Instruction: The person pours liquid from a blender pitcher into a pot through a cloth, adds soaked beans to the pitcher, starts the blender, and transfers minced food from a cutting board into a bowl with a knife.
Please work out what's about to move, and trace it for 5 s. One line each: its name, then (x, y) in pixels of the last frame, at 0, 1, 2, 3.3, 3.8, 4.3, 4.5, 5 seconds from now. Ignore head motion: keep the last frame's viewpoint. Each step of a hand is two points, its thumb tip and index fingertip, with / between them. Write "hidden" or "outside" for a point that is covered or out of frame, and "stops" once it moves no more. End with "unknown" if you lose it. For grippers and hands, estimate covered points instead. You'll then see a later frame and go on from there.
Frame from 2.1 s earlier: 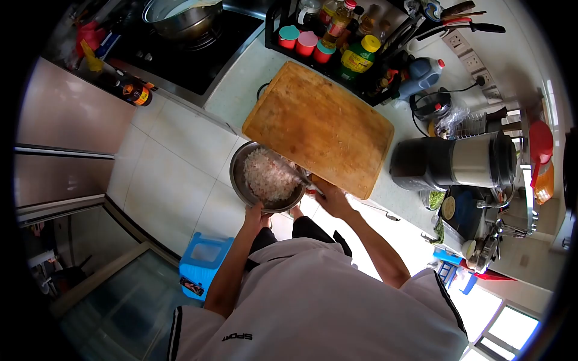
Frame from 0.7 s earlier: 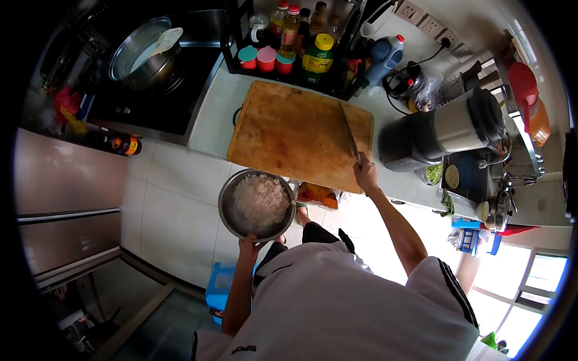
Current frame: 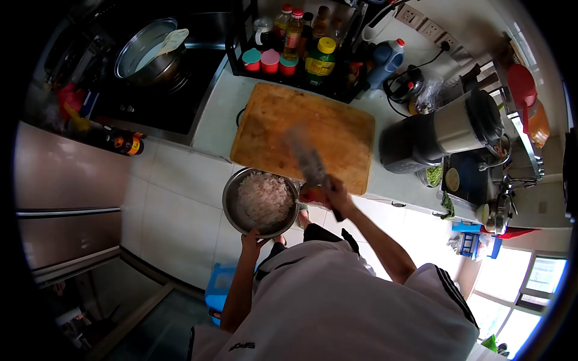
steel bowl of minced food: (260, 203) (259, 201) (265, 203) (260, 209) (209, 198) (203, 120) stops
cleaver with dark handle: (312, 166) (279, 191) (282, 198) (347, 214) (332, 188) (331, 160) (328, 156) (333, 153)
left hand: (257, 231)/(257, 226) (258, 231)/(256, 224) (260, 232)/(260, 225) (250, 238)/(251, 231) (210, 240)/(213, 224) (212, 144)/(216, 139) (255, 132)/(256, 134) (304, 124)/(298, 126)
right hand: (321, 187)/(322, 183) (302, 203)/(292, 191) (309, 224)/(302, 211) (346, 236)/(346, 237) (336, 218)/(338, 220) (343, 192)/(344, 190) (346, 188)/(344, 184) (353, 182)/(345, 182)

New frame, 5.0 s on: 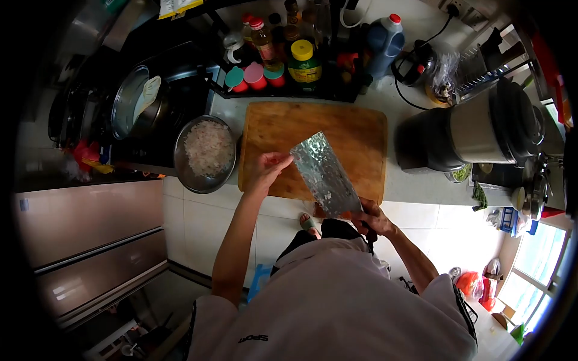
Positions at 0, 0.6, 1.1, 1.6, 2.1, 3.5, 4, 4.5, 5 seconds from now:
cleaver with dark handle: (331, 181) (358, 177) (334, 177) (220, 176) (170, 186) (199, 196) (189, 184) (171, 180) (168, 188)
left hand: (292, 157)/(289, 158) (325, 208)/(326, 212) (329, 210)/(330, 203) (237, 209)/(244, 196) (196, 189)/(201, 181) (210, 156)/(210, 141) (188, 174)/(185, 161) (212, 200)/(210, 186) (207, 192)/(213, 178)
right hand: (353, 213)/(346, 211) (379, 209)/(377, 206) (357, 210)/(356, 207) (263, 197)/(265, 194) (212, 206)/(213, 199) (233, 233)/(235, 225) (226, 218)/(227, 211) (219, 208)/(216, 202) (216, 217)/(215, 215)

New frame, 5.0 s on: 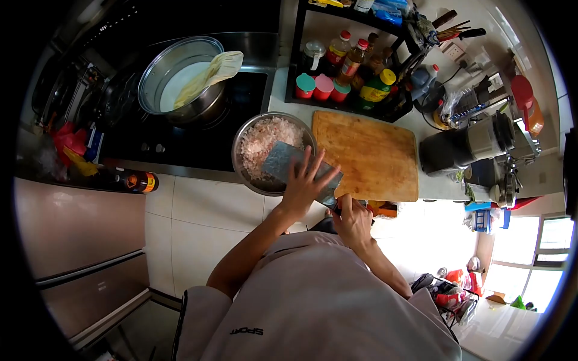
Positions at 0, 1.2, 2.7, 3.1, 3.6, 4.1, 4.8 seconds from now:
cleaver with dark handle: (302, 172) (408, 166) stops
left hand: (311, 186)/(338, 168) (269, 174)/(271, 163) (265, 176)/(263, 162) (268, 177)/(267, 164) (261, 180)/(259, 168) stops
right hand: (332, 211)/(343, 205) (405, 188)/(416, 180) (305, 106)/(301, 108) (308, 112)/(314, 110) (298, 113)/(303, 111) (305, 108)/(308, 108) (302, 114)/(305, 115)

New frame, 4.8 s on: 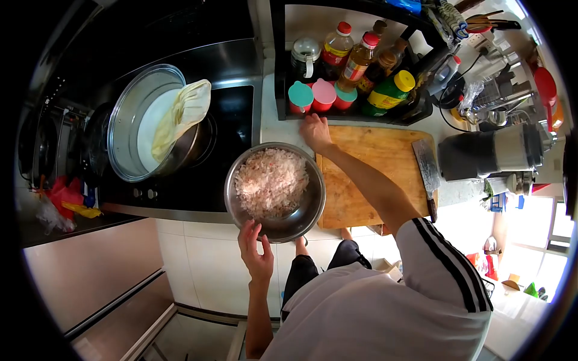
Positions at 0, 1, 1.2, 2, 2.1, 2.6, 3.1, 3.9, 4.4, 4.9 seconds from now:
cleaver with dark handle: (427, 173) (427, 173) (427, 173) (427, 173) (427, 173) (429, 176) (413, 169) (408, 162) (410, 164) (412, 166)
left hand: (264, 237)/(260, 226) (301, 222)/(301, 210) (297, 214)/(294, 200) (411, 243)/(417, 232) (418, 243)/(424, 231) (436, 218)/(443, 209) (426, 217)/(430, 212) (417, 212)/(425, 207) (421, 211)/(424, 208) (422, 223)/(428, 215)
right hand: (302, 133)/(305, 133) (408, 195)/(411, 194) (408, 230)/(408, 229) (392, 220)/(394, 215) (397, 224)/(397, 219) (440, 231)/(438, 226) (439, 188)/(440, 174) (438, 179)/(437, 177) (438, 195)/(438, 195) (438, 190)/(437, 189)

